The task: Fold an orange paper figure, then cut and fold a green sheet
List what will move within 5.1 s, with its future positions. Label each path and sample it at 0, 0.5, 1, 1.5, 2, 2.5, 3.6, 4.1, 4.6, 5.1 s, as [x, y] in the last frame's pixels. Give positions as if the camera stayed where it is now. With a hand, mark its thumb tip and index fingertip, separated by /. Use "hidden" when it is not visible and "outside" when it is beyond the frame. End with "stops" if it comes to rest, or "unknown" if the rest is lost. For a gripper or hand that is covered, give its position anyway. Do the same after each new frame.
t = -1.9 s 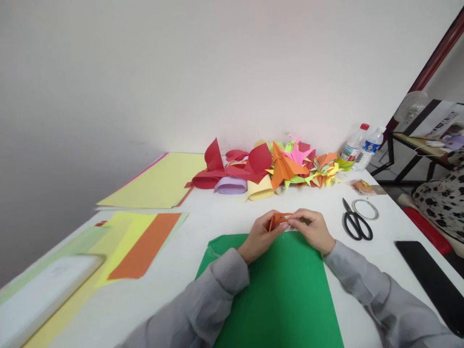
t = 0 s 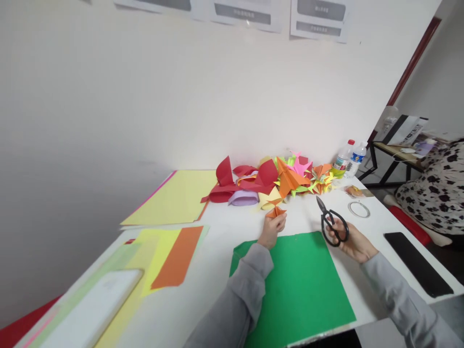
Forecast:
small orange origami figure: [276, 211] [274, 210] [269, 214] [276, 214] [277, 214] hidden [278, 215] [278, 214] [279, 217] [273, 220]
black scissors: [330, 221] [313, 235] [310, 220] [315, 229] [314, 229] [315, 229] [315, 230] [315, 230] [315, 229] [313, 233]
right hand: [331, 226]/[328, 220] [327, 233]/[304, 234] [311, 229]/[295, 225] [314, 232]/[295, 230] [311, 232]/[297, 234] [310, 230]/[297, 235] [310, 231]/[295, 233] [310, 231]/[295, 232] [309, 231]/[303, 242] [309, 240]/[296, 240]

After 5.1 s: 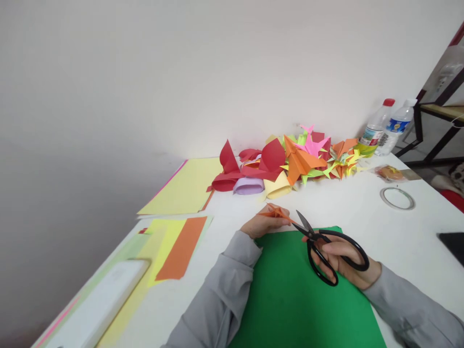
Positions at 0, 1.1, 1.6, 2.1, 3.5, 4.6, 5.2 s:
black scissors: [323, 246] [323, 253] [323, 253] [322, 254] [321, 259] stops
left hand: [291, 222]/[286, 226] [289, 228]/[288, 230] [287, 227]/[287, 229] [287, 228]/[288, 230] stops
right hand: [321, 246]/[304, 242] [308, 249]/[305, 255] [309, 251]/[305, 256] [309, 250]/[307, 259] [310, 253]/[307, 263] [309, 252]/[312, 259] [312, 242]/[304, 263]

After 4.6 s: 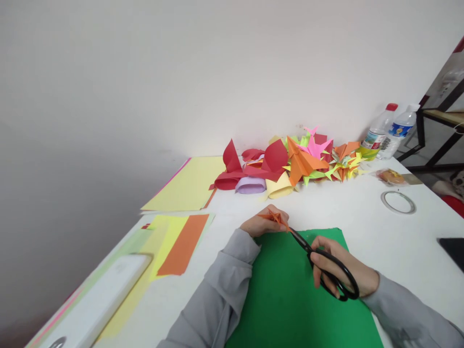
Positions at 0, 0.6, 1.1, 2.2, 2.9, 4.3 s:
small orange origami figure: [276, 218] [278, 218] [279, 220] [278, 222] [278, 221] [284, 211]
black scissors: [321, 261] [323, 258] [322, 262] [322, 262] [322, 261] [333, 242]
left hand: [288, 231]/[287, 233] [290, 230]/[288, 233] [290, 233]/[289, 235] [288, 236]/[287, 237] [289, 236]/[288, 237] [295, 220]/[295, 218]
right hand: [309, 252]/[312, 259] [312, 242]/[304, 263] [312, 245]/[304, 269] [310, 248]/[305, 273] [310, 247]/[306, 274] [320, 228]/[311, 239]

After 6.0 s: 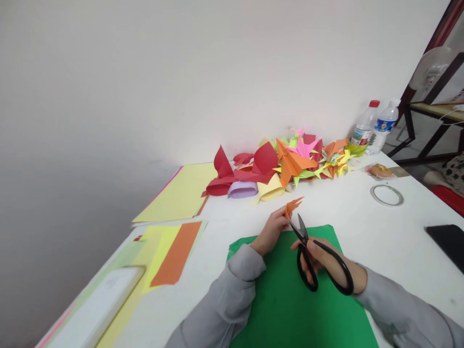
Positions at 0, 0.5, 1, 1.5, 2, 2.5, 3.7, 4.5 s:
small orange origami figure: [291, 208] [290, 209] [286, 210] [284, 217] [281, 217] stops
left hand: [291, 225]/[301, 208] [290, 225]/[300, 208] [290, 221]/[295, 214] [287, 228]/[295, 221] [286, 226]/[292, 226] stops
right hand: [306, 239]/[293, 251] [305, 240]/[293, 252] [305, 240]/[295, 251] [304, 245]/[296, 257] [301, 246]/[302, 267] [301, 246]/[299, 263] [300, 249]/[303, 267] [300, 250]/[308, 268]

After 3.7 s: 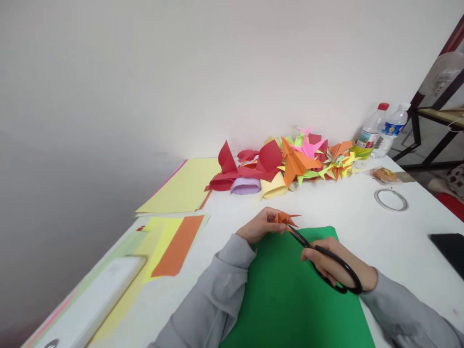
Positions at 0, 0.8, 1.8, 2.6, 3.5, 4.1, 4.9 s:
small orange origami figure: [284, 218] [284, 218] [283, 218] [284, 216] [283, 207] [293, 215] [300, 224]
black scissors: [321, 258] [321, 258] [321, 259] [321, 258] [341, 216] [337, 211] [344, 219]
left hand: [288, 230]/[292, 227] [288, 230]/[293, 226] [288, 230]/[293, 225] [288, 227]/[292, 221] [293, 215]/[297, 212] [297, 213]/[304, 222] [302, 215]/[312, 231]
right hand: [303, 249]/[304, 267] [303, 250]/[309, 269] [301, 252]/[315, 270] [300, 254]/[322, 265] [335, 214]/[343, 212] [342, 214]/[343, 210] [310, 222]/[309, 215]

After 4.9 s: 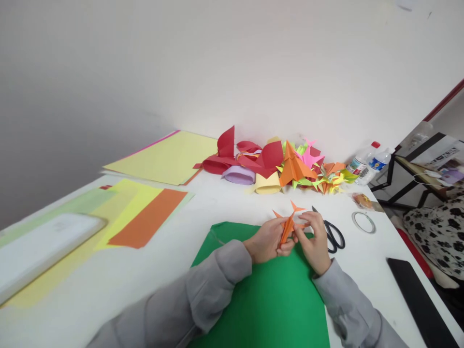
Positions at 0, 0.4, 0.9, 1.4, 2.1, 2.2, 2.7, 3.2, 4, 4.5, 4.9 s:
small orange origami figure: [288, 225] [287, 231] [287, 236] [291, 223] [284, 220] [283, 221] [282, 220] [282, 221] [286, 226] stops
left hand: [291, 217]/[298, 233] [293, 216]/[295, 240] [297, 233]/[296, 246] [303, 239]/[292, 237] [300, 230]/[290, 226] [300, 230]/[291, 224] [301, 228]/[289, 226] [300, 225]/[290, 230] [303, 235]/[295, 232] [301, 229]/[294, 235] [303, 233]/[294, 234]
right hand: [298, 225]/[298, 218] [298, 230]/[291, 226] [297, 230]/[292, 230] [307, 229]/[300, 223] [304, 229]/[298, 229] [303, 229]/[297, 229] stops

